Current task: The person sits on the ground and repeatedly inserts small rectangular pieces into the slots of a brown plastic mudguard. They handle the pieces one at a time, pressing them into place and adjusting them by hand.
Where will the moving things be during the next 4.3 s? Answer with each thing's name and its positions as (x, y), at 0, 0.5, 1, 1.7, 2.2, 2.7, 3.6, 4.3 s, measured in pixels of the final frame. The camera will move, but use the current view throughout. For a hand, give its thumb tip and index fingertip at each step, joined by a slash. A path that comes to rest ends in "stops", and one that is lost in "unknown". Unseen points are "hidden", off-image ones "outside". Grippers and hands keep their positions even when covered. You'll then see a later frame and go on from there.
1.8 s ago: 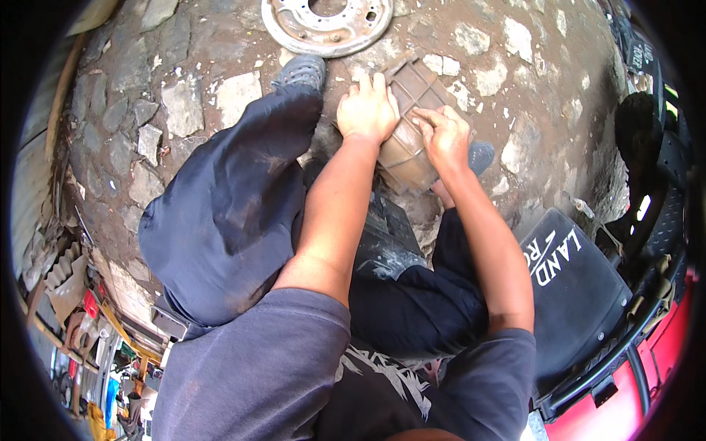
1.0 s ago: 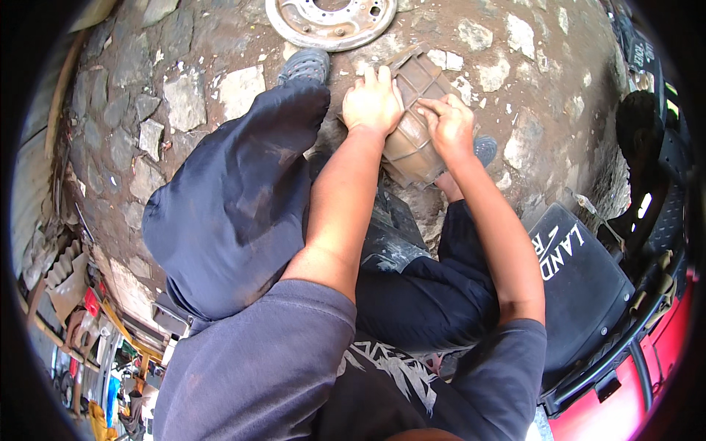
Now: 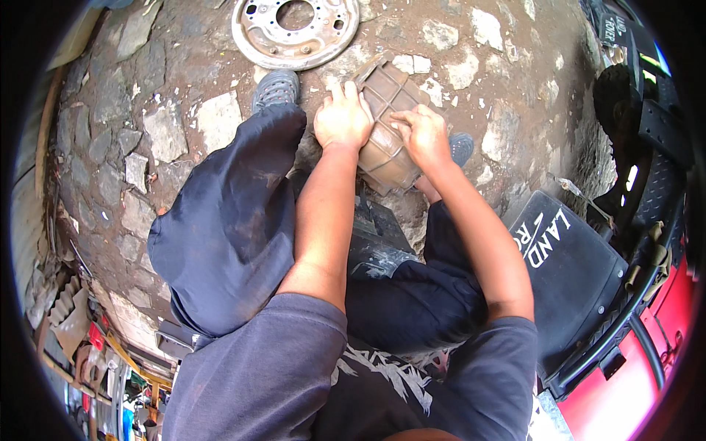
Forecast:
small brown sandpaper piece: (393, 120) (402, 132) (410, 134) (390, 119) (398, 129) (394, 103) (401, 100) (405, 91)
right hand: (399, 126)/(396, 116) (403, 133)/(401, 122) (412, 136)/(409, 126) (396, 127)/(394, 115) (403, 132)/(398, 122) (396, 109)/(397, 97) (399, 105)/(405, 95) (401, 95)/(410, 88)

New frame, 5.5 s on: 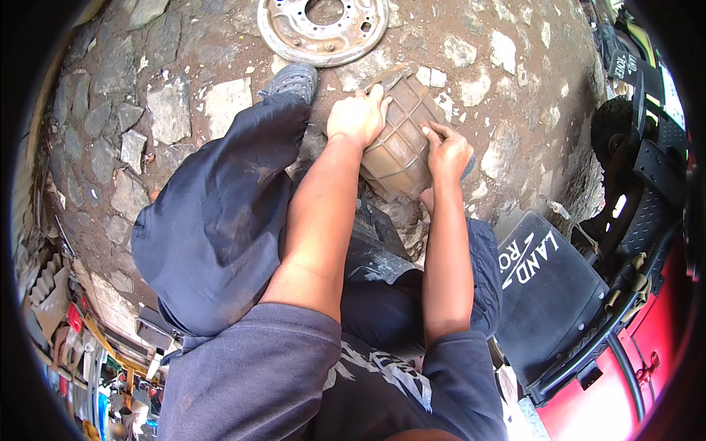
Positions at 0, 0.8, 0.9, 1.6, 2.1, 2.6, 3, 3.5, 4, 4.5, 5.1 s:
small brown sandpaper piece: (426, 127) (430, 129) (428, 114) (429, 116) (418, 119) (415, 112) (484, 105) (597, 153) (583, 168) stops
left hand: (389, 100)/(374, 96) (390, 101)/(375, 97) (392, 101)/(376, 98) (391, 102)/(375, 98) (383, 102)/(357, 93) (376, 94)/(352, 86) (497, 98)/(483, 81) (601, 155)/(603, 126) (581, 162)/(583, 135) (573, 155)/(580, 117) (579, 154)/(589, 116)
right hand: (426, 128)/(432, 120) (428, 127)/(433, 120) (428, 119)/(433, 112) (429, 120)/(435, 114) (414, 122)/(420, 116) (414, 105)/(410, 103) (483, 128)/(489, 119) (607, 179)/(600, 144) (592, 192)/(598, 165) (600, 196)/(599, 168) (596, 189)/(598, 168)

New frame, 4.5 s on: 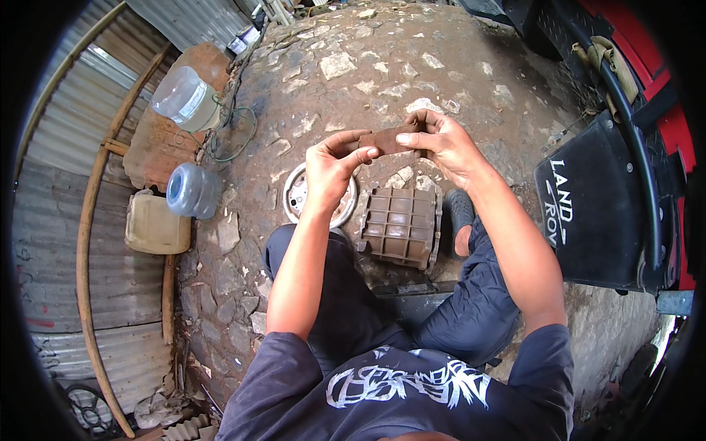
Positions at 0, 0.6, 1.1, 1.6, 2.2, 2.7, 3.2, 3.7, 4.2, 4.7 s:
small brown sandpaper piece: (388, 140) (388, 140) (382, 144) (373, 146) (388, 150) (386, 147) (387, 146) (395, 144) (399, 150) (400, 141)
left hand: (375, 151)/(368, 134) (370, 150)/(363, 131) (372, 151)/(364, 133) (372, 151)/(364, 130) (375, 153)/(371, 140) (378, 143)/(378, 137) (372, 142)/(379, 139) (386, 146)/(391, 141) (385, 142)/(381, 136) (393, 152)/(386, 137)
right hand: (399, 139)/(403, 125) (398, 140)/(403, 127) (390, 148)/(385, 131) (384, 150)/(385, 141) (403, 158)/(401, 147) (398, 157)/(396, 144) (399, 156)/(402, 146) (410, 149)/(406, 141) (406, 148)/(396, 135) (398, 141)/(393, 126)

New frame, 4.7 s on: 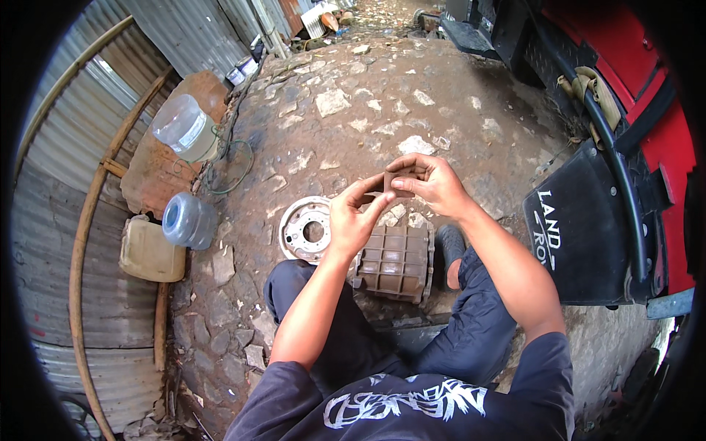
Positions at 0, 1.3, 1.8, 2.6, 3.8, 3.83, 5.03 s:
small brown sandpaper piece: (395, 183) (383, 183) (392, 180) (385, 184) (391, 197) (390, 196) (404, 230)
left hand: (388, 193)/(382, 179) (376, 186)/(373, 180) (386, 191)/(383, 179) (389, 190)/(379, 180) (382, 201)/(384, 190) (382, 201)/(384, 189) (386, 259)/(382, 245)
right hand: (394, 184)/(389, 169) (392, 187)/(388, 178) (395, 178)/(392, 170) (390, 180)/(387, 171) (396, 199)/(395, 198) (396, 200)/(395, 198) (402, 233)/(402, 228)

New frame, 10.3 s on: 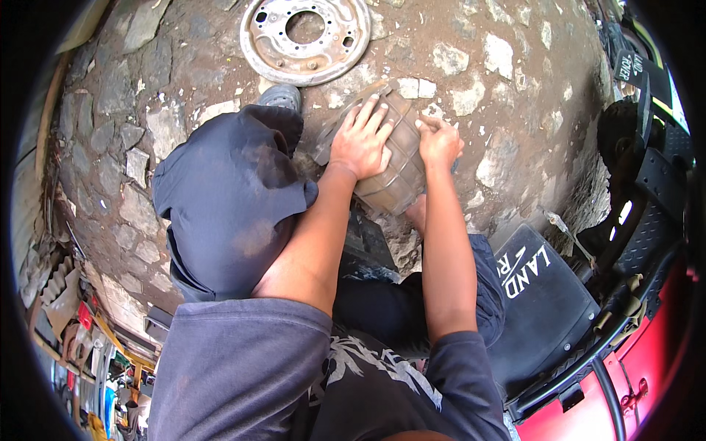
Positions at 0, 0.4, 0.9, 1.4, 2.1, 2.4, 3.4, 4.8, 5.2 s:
small brown sandpaper piece: (421, 120) (426, 114) (423, 114) (415, 115) (415, 112) stops
right hand: (420, 123)/(424, 118) (423, 117)/(430, 113) (418, 116)/(425, 111) (415, 116)/(421, 111) (414, 115)/(421, 111) (415, 113)/(421, 110) (419, 114)/(421, 106) stops

